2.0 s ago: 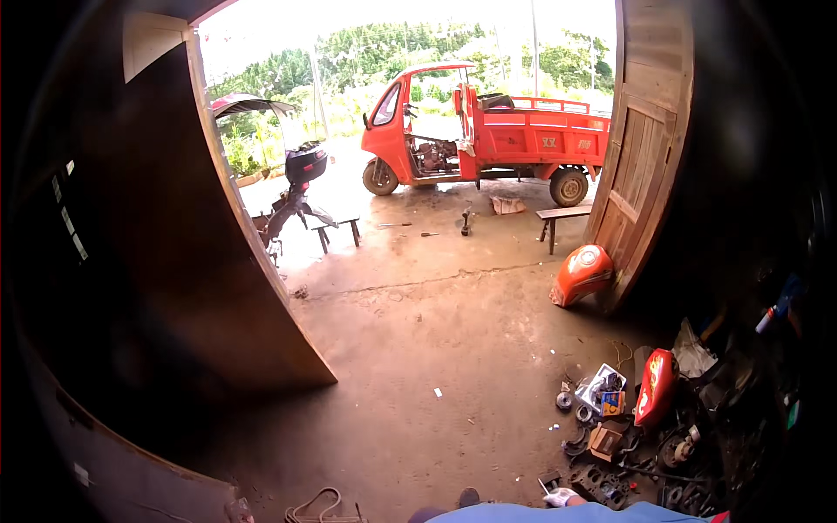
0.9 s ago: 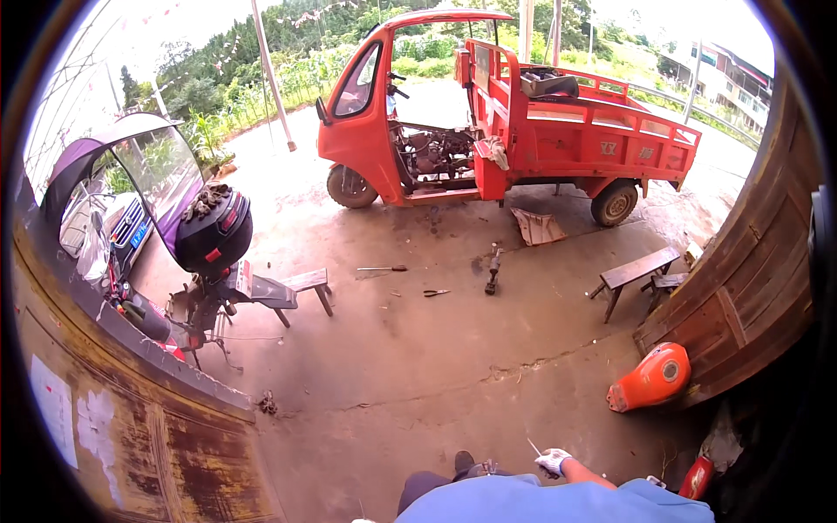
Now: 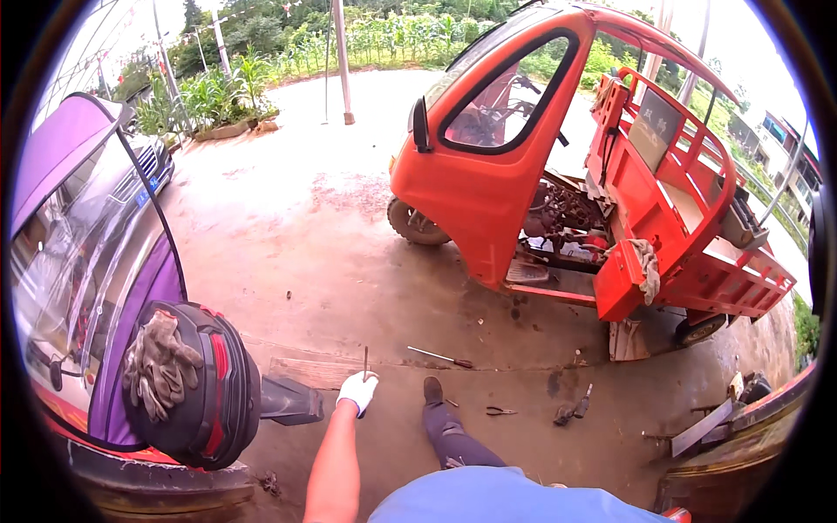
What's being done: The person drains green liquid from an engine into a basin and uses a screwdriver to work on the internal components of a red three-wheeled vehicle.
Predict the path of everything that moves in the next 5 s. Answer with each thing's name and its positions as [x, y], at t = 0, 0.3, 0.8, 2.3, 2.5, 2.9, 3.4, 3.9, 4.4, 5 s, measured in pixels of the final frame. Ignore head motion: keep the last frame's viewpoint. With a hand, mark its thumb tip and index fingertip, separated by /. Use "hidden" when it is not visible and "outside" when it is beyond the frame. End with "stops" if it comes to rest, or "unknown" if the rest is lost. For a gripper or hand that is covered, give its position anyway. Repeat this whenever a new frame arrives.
green-handled flat screwdriver: [365, 374] hidden hidden [349, 114] [408, 89] [456, 97] [507, 106] [528, 126] [541, 172] [541, 184]
black and yellow screwdriver: hidden hidden hidden hidden hidden [464, 127] [506, 116] [532, 139] [531, 182] [529, 191]
left hand: [374, 379]/[375, 380] [359, 363]/[355, 371] [315, 339]/[315, 345] [354, 116]/[353, 117] [411, 89]/[411, 92] [456, 97]/[455, 100] [510, 106]/[509, 113] [529, 131]/[531, 137] [533, 174]/[536, 180] [528, 185]/[532, 188]
right hand: [535, 493]/[535, 492] [511, 405]/[514, 412] [454, 307]/[458, 311] [402, 162]/[396, 168] [406, 156]/[405, 164] [463, 123]/[462, 129] [508, 114]/[506, 117] [532, 137]/[532, 140] [528, 182]/[530, 186] [528, 192]/[527, 196]

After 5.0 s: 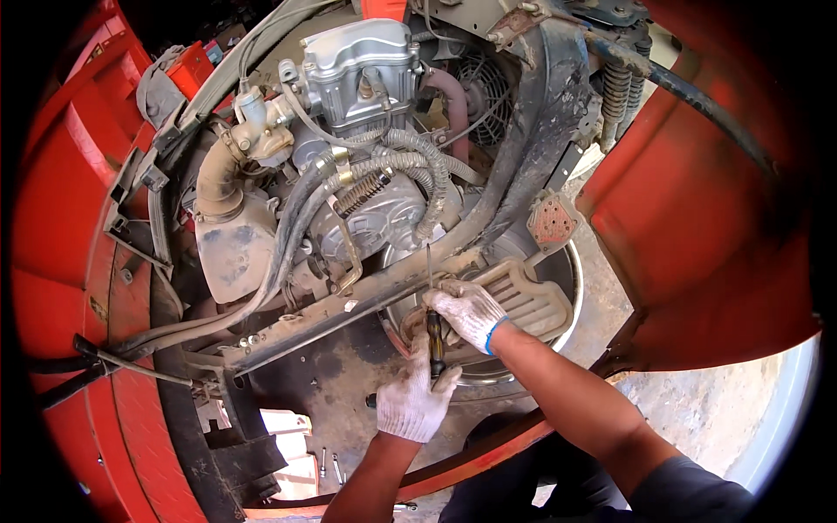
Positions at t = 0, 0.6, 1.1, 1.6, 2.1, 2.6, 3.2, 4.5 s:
green-handled flat screwdriver: [399, 397] [416, 395] [416, 390] [437, 384] [425, 389] [451, 371] hidden [432, 371]
black and yellow screwdriver: [433, 318] [438, 313] [437, 305] [432, 292] [429, 300] [440, 288] [437, 289] [437, 298]
left hand: [456, 369]/[423, 331] [460, 358]/[429, 325] [461, 357]/[430, 324] [448, 349]/[424, 312] [439, 350]/[412, 336] [466, 336]/[428, 333] [447, 322]/[437, 310] [417, 313]/[442, 357]
right hand: [430, 294]/[433, 307] [435, 292]/[440, 303] [436, 288]/[437, 303] [431, 286]/[416, 292] [429, 315]/[414, 309] [440, 272]/[427, 292] [426, 271]/[419, 289] [447, 301]/[441, 305]

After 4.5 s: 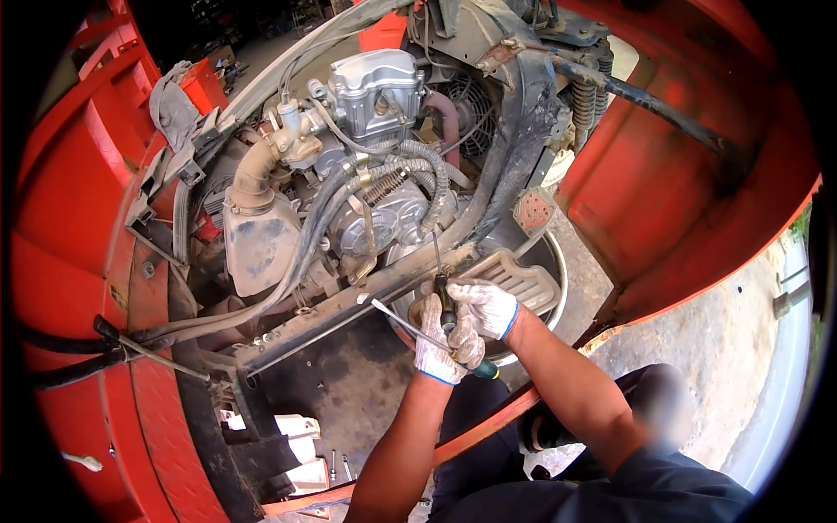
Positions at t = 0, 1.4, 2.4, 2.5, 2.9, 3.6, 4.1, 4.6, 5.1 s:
green-handled flat screwdriver: [442, 345] [474, 340] [497, 335] [481, 332] [469, 345] [482, 383] [509, 362] [400, 395] [448, 399]
black and yellow screwdriver: [442, 281] [431, 285] [425, 285] [424, 293] [429, 286] [504, 283] [688, 361] hidden hidden
left hand: [425, 296]/[451, 331] [414, 302]/[439, 313] [422, 304]/[425, 312] [400, 299]/[432, 312] [405, 299]/[435, 320] [460, 309]/[489, 336] [417, 312]/[448, 348] [370, 369]/[382, 387] [423, 403]/[417, 403]
right hand: [451, 284]/[445, 288] [427, 279]/[415, 287] [423, 281]/[414, 286] [425, 279]/[413, 283] [427, 273]/[417, 282] [498, 290]/[496, 291] [692, 356]/[685, 353] [587, 408]/[586, 411] [647, 379]/[647, 374]

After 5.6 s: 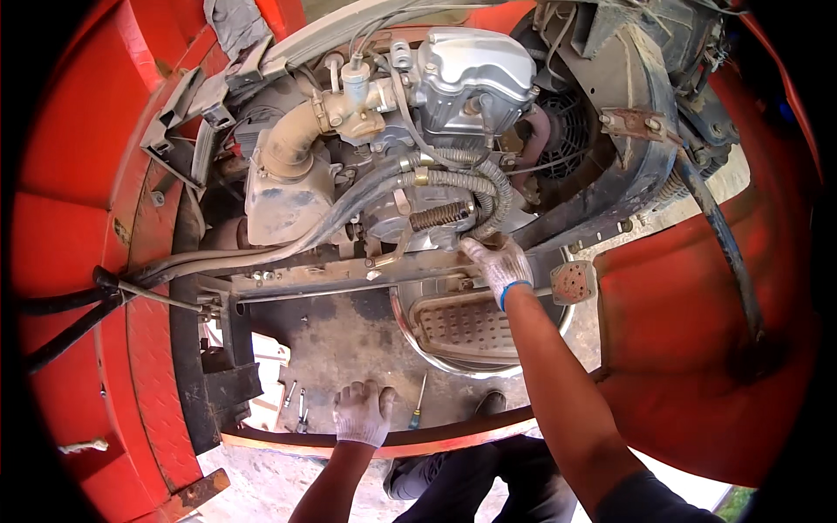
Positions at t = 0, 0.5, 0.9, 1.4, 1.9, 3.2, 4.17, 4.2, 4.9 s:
grey spring-wrapped coolant hose: [498, 183] [510, 184] [502, 177] [500, 185] [506, 201] [518, 172] [512, 168] [511, 164] hidden
left hand: [396, 402]/[382, 401] [402, 412]/[388, 422] [404, 412]/[389, 423] [399, 383]/[396, 391] [477, 245]/[489, 242] [509, 237]/[520, 238] [409, 407]/[406, 407] [411, 411]/[407, 412] [415, 433]/[415, 431]
right hand: [468, 245]/[487, 241] [493, 242]/[487, 252] [507, 207]/[514, 205] [523, 200]/[503, 214] [488, 222]/[476, 235] [517, 208]/[511, 227] [504, 222]/[513, 226] [505, 218]/[514, 221] [486, 215]/[496, 196]

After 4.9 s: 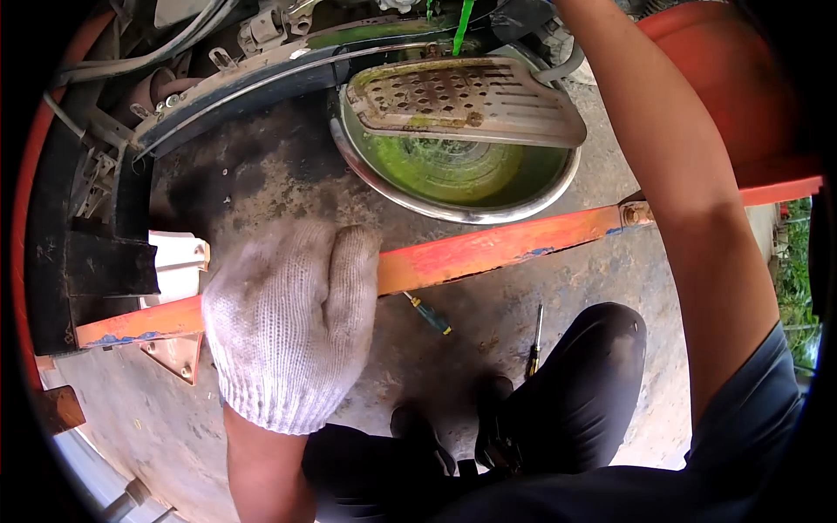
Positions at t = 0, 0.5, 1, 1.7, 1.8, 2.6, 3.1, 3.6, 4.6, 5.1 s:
left hand: [351, 250]/[350, 244] [411, 376]/[412, 360] [430, 156]/[424, 139] [422, 134]/[417, 111] [426, 131]/[421, 106] [395, 313]/[395, 301] [454, 321]/[461, 308] [449, 312]/[455, 302] [460, 288]/[462, 279] [459, 229]/[464, 218]

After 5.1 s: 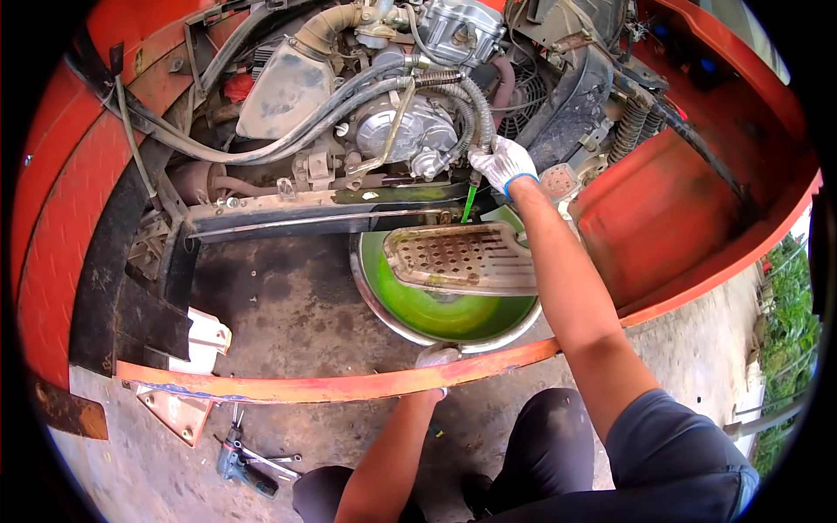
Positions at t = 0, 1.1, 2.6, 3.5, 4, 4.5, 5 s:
small metal hose clamp: hidden [451, 390] [304, 279] [317, 264] [324, 272] [331, 280] [327, 284]
left hand: [454, 354]/[458, 346] [454, 404]/[451, 395] [303, 294]/[302, 271] [320, 285]/[323, 268] [331, 295]/[326, 277] [337, 301]/[327, 280] [334, 306]/[319, 266]

